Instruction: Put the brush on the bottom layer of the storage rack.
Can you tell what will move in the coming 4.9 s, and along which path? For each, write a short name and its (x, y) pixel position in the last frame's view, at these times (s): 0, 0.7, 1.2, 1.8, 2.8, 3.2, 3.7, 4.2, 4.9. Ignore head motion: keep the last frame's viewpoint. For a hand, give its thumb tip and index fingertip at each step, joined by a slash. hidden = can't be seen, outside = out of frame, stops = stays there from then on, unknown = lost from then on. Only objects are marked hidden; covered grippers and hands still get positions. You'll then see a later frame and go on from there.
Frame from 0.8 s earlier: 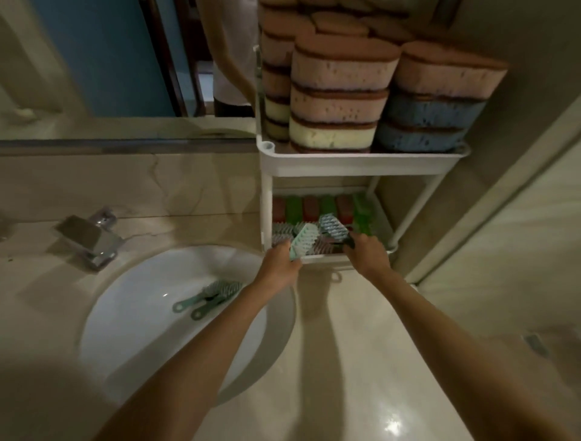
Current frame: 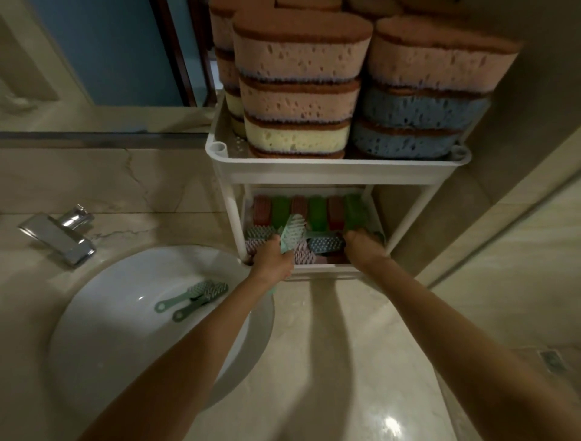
light green scrub brush: (290, 238) (308, 231) (328, 223) (329, 225) (330, 232) (330, 232) (330, 232) (330, 232) hidden
light green scrub brush: (185, 296) (185, 296) (185, 296) (185, 296) (185, 296) (185, 296) (189, 294) (159, 287) (238, 276)
dark green scrub brush: (202, 301) (202, 301) (202, 301) (202, 301) (202, 301) (202, 301) (202, 299) (204, 290) (310, 258)
left hand: (288, 249)/(289, 247) (298, 244)/(301, 248) (325, 240)/(328, 232) (291, 235)/(314, 218) (249, 258)/(262, 256) (141, 319)/(147, 314) (167, 304)/(170, 296) (136, 303)/(142, 294) (207, 291)/(208, 292)
right hand: (353, 240)/(347, 240) (326, 228)/(324, 231) (318, 208)/(319, 212) (324, 227)/(326, 220) (287, 258)/(283, 255) (201, 328)/(208, 333) (191, 297)/(198, 306) (196, 305)/(202, 309) (298, 279)/(307, 275)

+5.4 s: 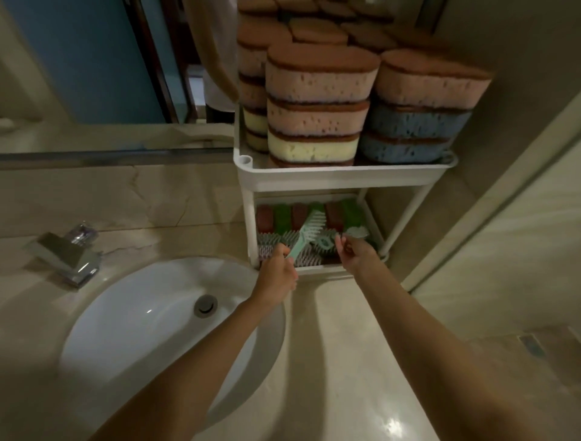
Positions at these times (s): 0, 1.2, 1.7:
light green scrub brush: (304, 237) (347, 238) (351, 238)
left hand: (290, 258)/(294, 259) (331, 230)/(332, 235) (337, 231)/(339, 232)
right hand: (343, 237)/(345, 235) (366, 247)/(358, 252) (365, 240)/(363, 241)

